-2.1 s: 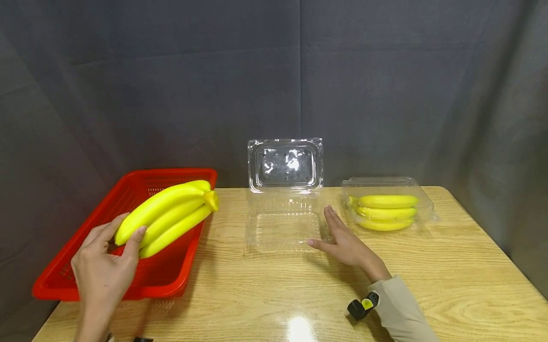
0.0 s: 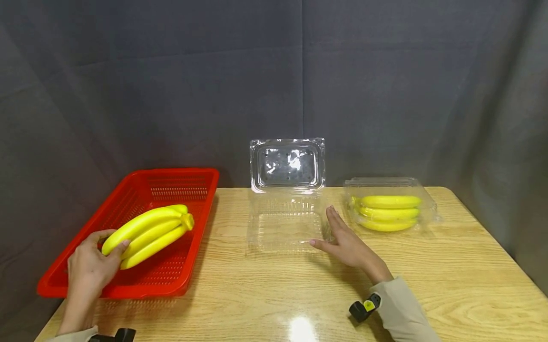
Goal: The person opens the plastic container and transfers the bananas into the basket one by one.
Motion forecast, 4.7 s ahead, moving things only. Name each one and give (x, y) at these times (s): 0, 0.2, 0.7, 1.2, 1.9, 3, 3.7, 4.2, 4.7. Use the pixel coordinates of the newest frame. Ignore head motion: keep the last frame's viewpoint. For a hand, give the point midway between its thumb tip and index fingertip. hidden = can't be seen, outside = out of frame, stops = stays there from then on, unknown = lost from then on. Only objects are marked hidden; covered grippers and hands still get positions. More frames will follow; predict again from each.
bunch of yellow bananas: (149, 235) (151, 237) (154, 238) (156, 241) (156, 245) stops
left hand: (131, 234) (134, 235) (137, 237) (138, 240) (138, 243) (138, 243) (136, 241) (133, 236) (145, 224)

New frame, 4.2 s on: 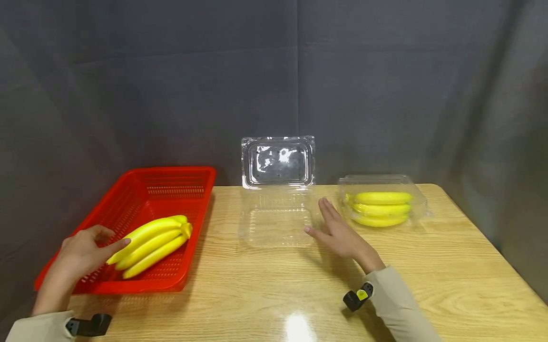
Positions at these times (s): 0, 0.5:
left hand: (130, 234) (143, 222)
right hand: (313, 211) (324, 204)

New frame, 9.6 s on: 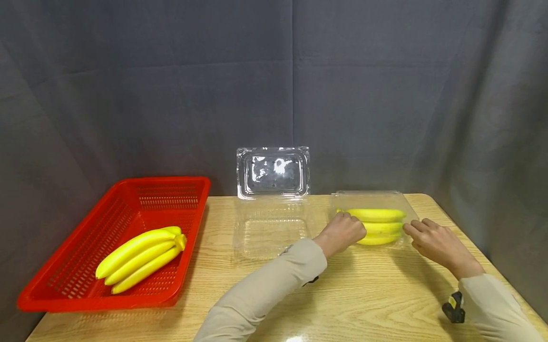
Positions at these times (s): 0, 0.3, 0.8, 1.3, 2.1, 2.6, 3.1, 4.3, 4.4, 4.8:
bunch of yellow bananas: (372, 226) (374, 227) (373, 228) (372, 226) (373, 226) (372, 227) (370, 229) (366, 237) stops
left hand: (344, 227) (344, 226) (343, 227) (342, 221) (340, 222) (342, 221) (341, 220) (337, 207) stops
right hand: (406, 229) (407, 229) (409, 230) (411, 226) (413, 225) (413, 226) (414, 222) (415, 210) stops

